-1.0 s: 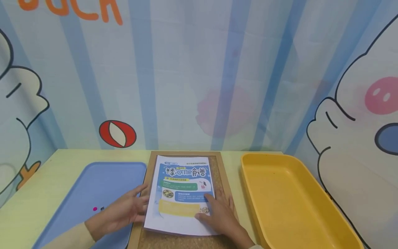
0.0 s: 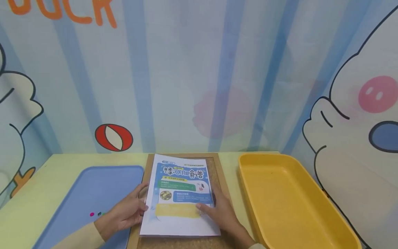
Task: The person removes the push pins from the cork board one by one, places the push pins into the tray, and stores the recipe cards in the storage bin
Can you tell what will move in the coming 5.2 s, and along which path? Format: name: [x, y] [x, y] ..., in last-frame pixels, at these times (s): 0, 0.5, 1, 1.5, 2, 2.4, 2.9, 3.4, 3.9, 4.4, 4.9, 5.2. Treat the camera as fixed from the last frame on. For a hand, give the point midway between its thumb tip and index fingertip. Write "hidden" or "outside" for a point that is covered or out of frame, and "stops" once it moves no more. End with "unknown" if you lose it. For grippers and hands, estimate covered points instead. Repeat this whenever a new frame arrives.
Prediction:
stack of printed recipe cards: [180, 193] [178, 192] [176, 189] [185, 191] [191, 191] [198, 192] [226, 190] [237, 190] [237, 193] [234, 199] [228, 203] [228, 203]
left hand: [150, 188] [147, 190] [144, 189] [150, 187] [151, 187] [153, 187] [180, 184] [191, 187] [197, 194] [194, 214] stops
right hand: [204, 186] [210, 184] [210, 187] [222, 189] [224, 189] [228, 188] [253, 188] [266, 188] [265, 189] [261, 193] [252, 198] [251, 199]

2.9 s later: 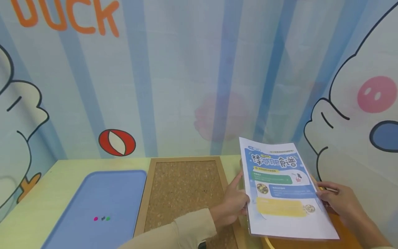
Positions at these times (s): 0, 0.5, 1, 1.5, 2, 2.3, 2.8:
stack of printed recipe cards: [282, 186] [292, 186] [292, 189] [290, 194] [284, 198] [284, 198] hidden
left hand: [241, 180] [251, 182] [256, 189] [256, 208] stops
right hand: [308, 184] [321, 184] [320, 185] [316, 189] [308, 194] [307, 195] unknown

